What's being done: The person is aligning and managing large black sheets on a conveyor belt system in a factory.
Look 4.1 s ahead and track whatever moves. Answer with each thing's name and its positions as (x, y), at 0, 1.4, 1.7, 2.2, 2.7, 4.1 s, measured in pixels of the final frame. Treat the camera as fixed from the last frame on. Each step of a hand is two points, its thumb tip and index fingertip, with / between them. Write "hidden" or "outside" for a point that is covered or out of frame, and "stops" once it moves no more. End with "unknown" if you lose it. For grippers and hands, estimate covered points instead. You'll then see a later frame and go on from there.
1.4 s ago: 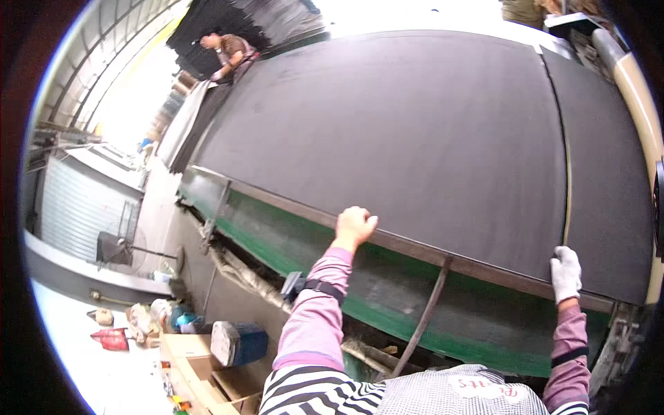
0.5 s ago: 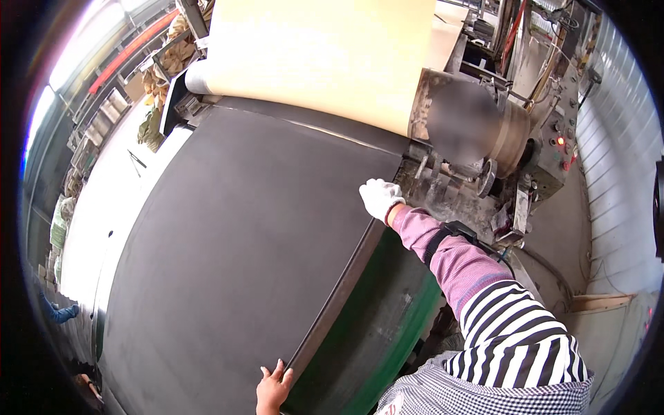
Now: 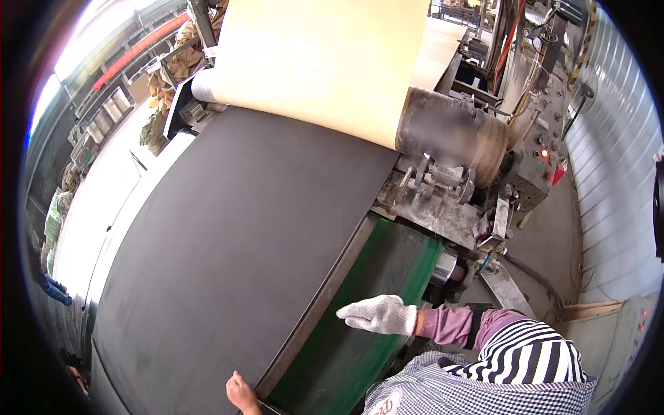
large black sheet: (233, 244) (240, 241) (235, 252) (239, 223) (239, 223) hidden
large black sheet: hidden (132, 395) (132, 395) (151, 358) (168, 319) (186, 290)
left hand: (238, 374)/(239, 380) (262, 362)/(249, 359) (252, 366)/(237, 363) (219, 414)/(204, 413) (254, 369)/(245, 366) (272, 367)/(256, 358)
right hand: (349, 322)/(341, 314) (471, 358)/(473, 352) (425, 311)/(427, 304) (280, 327)/(272, 313) (297, 300)/(287, 284) (366, 331)/(360, 327)

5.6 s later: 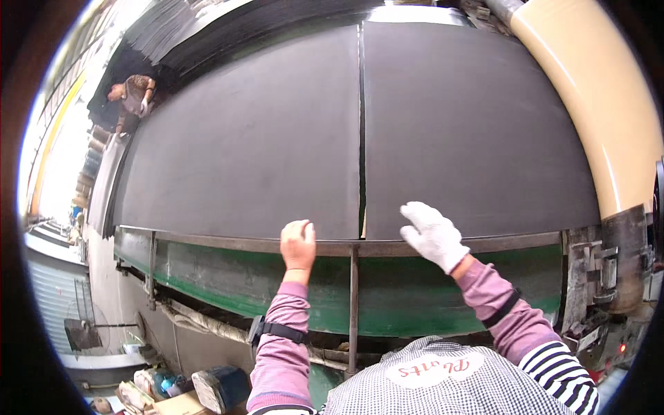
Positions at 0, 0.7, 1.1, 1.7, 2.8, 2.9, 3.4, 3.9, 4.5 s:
large black sheet: (249, 140) (259, 150) (377, 102) (491, 141) (455, 137) (458, 137) (480, 144) (492, 142) (492, 142)
large black sheet: hidden hidden hidden hidden (189, 129) (189, 129) (189, 129) (273, 135) (385, 125)
left hand: (312, 227)/(307, 223) (303, 229)/(292, 228) (330, 239)/(327, 233) (423, 223)/(419, 213) (311, 224)/(306, 208) (316, 226)/(311, 211) (422, 233)/(419, 221) (297, 223)/(276, 211) (269, 231)/(263, 227)
right hand: (411, 229)/(410, 209) (505, 217)/(501, 198) (549, 212)/(547, 198) (502, 295)/(508, 279) (474, 345)/(472, 341) (475, 346)/(473, 341) (480, 346)/(479, 340) (439, 240)/(440, 224) (499, 214)/(502, 205)

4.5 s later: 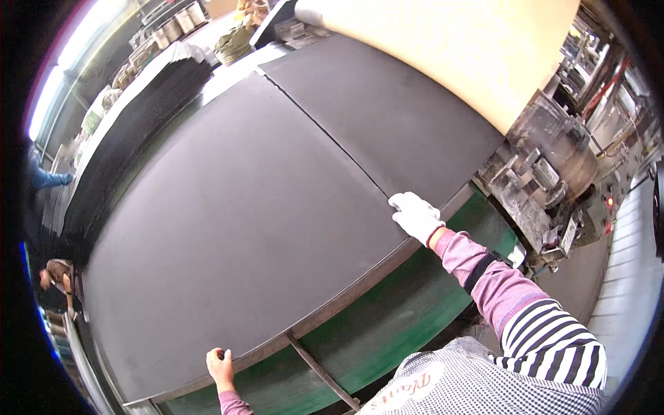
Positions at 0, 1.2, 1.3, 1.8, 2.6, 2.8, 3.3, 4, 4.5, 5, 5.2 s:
large black sheet: (233, 228) (300, 197) (288, 199) (247, 229) (353, 173) (345, 162) (416, 100) (416, 100) (416, 100) hidden hidden
large black sheet: hidden (99, 365) (99, 365) (99, 365) (99, 365) (99, 365) (177, 269) (244, 203) (376, 138) (335, 160) (326, 159)
left hand: (227, 352)/(221, 352) (279, 303)/(264, 300) (268, 319)/(257, 316) (303, 301)/(293, 296) (349, 282)/(340, 273) (290, 308)/(287, 302) (217, 354)/(213, 356) (259, 341)/(250, 335) (306, 311)/(302, 304) (271, 309)/(265, 308) (261, 325)/(256, 324)
right hand: (397, 216)/(395, 205) (557, 381)/(546, 405) (556, 401)/outside outside (445, 276)/(436, 260) (430, 277)/(424, 264) (326, 272)/(324, 255) (424, 197)/(428, 184) (449, 174)/(449, 163) (423, 306)/(419, 299) (453, 327)/(450, 320)

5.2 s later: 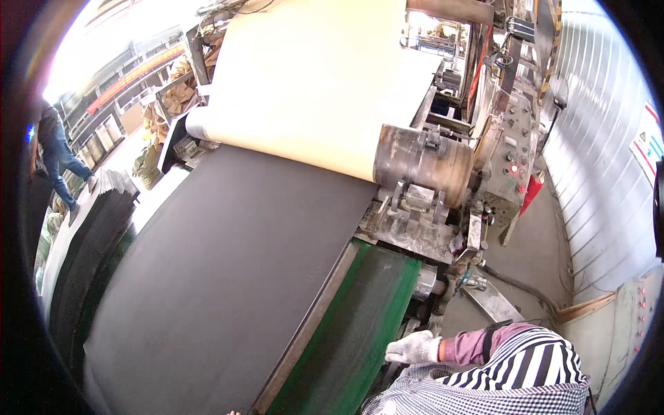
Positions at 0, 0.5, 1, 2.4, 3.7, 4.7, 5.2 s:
large black sheet: (228, 270) (221, 293) (228, 280) (257, 215) hidden hidden hidden
large black sheet: hidden hidden hidden (168, 351) (234, 255) (230, 266) (228, 272)
left hand: (238, 413)/(235, 414) (268, 375)/(257, 374) (254, 399)/(243, 400) outside (234, 404)/(232, 403) (384, 337)/(384, 325) (258, 375)/(253, 364)
right hand: (392, 362)/(389, 357) (429, 357)/(434, 355) (444, 353)/(447, 350) (305, 281)/(302, 275) (468, 365)/(465, 361) outside (495, 375)/(495, 375)

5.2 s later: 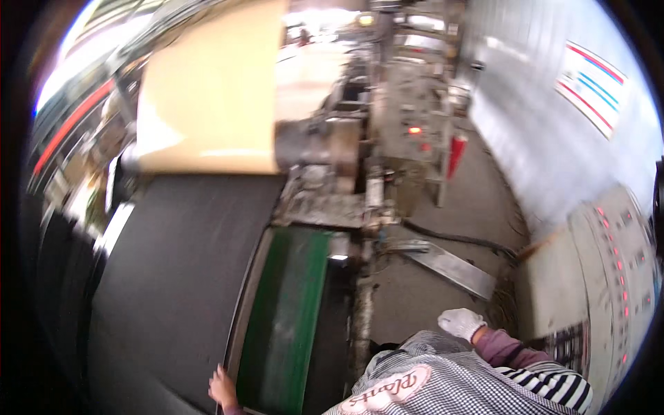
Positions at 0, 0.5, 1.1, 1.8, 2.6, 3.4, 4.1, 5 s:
large black sheet: (176, 280) (184, 252) (184, 252) hidden hidden hidden hidden hidden
large black sheet: (130, 394) (130, 394) (151, 315) (180, 231) (176, 275) (183, 281) (227, 192) (227, 192)
large black sheet: hidden hidden hidden hidden (95, 347) (95, 347) (117, 389) (130, 307)
left hand: (223, 369)/(217, 360) (242, 337)/(230, 335) outside (238, 345)/(232, 343) (233, 365)/(226, 371) (227, 398)/(204, 401) outside outside/(217, 414)
right hand: (442, 323)/(445, 324) (281, 301)/(272, 298) (247, 259)/(244, 258) (255, 223)/(255, 221) (195, 324)/(186, 319) (270, 334)/(276, 327) (212, 362)/(205, 355) (241, 282)/(227, 262)

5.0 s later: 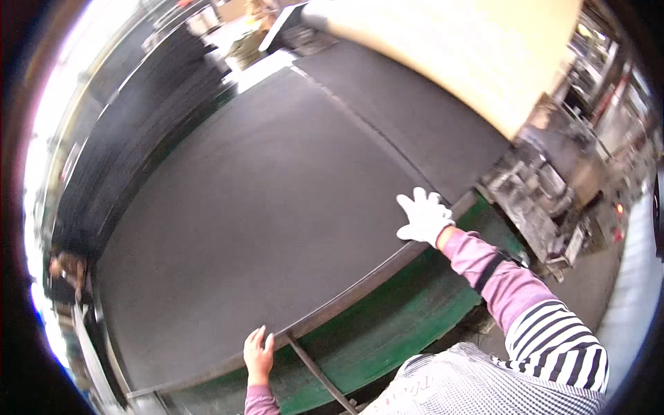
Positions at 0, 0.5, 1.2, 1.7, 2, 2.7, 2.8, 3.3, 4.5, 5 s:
large black sheet: (254, 223) (390, 156) (224, 283) (214, 294) (251, 232) (307, 193) (300, 197) (300, 197) hidden hidden
large black sheet: hidden hidden (121, 398) (121, 398) (121, 398) (121, 398) (121, 398) (189, 295) (328, 175) (316, 183)
left hand: (270, 340)/(260, 331) (317, 318)/(309, 308) (334, 394)/(315, 384) outside/(340, 414) (363, 412)/(346, 402) (332, 372)/(324, 360) (303, 374)/(298, 365) (223, 347)/(215, 349) (336, 300)/(324, 288) (296, 318)/(284, 314)
right hand: (408, 233)/(406, 200) (463, 184)/(464, 171) (403, 217)/(403, 213) (348, 236)/(350, 233) (394, 196)/(393, 192) (383, 238)/(378, 228) (337, 272)/(332, 257) (371, 253)/(365, 237) (449, 183)/(444, 177) (456, 310)/(454, 304)

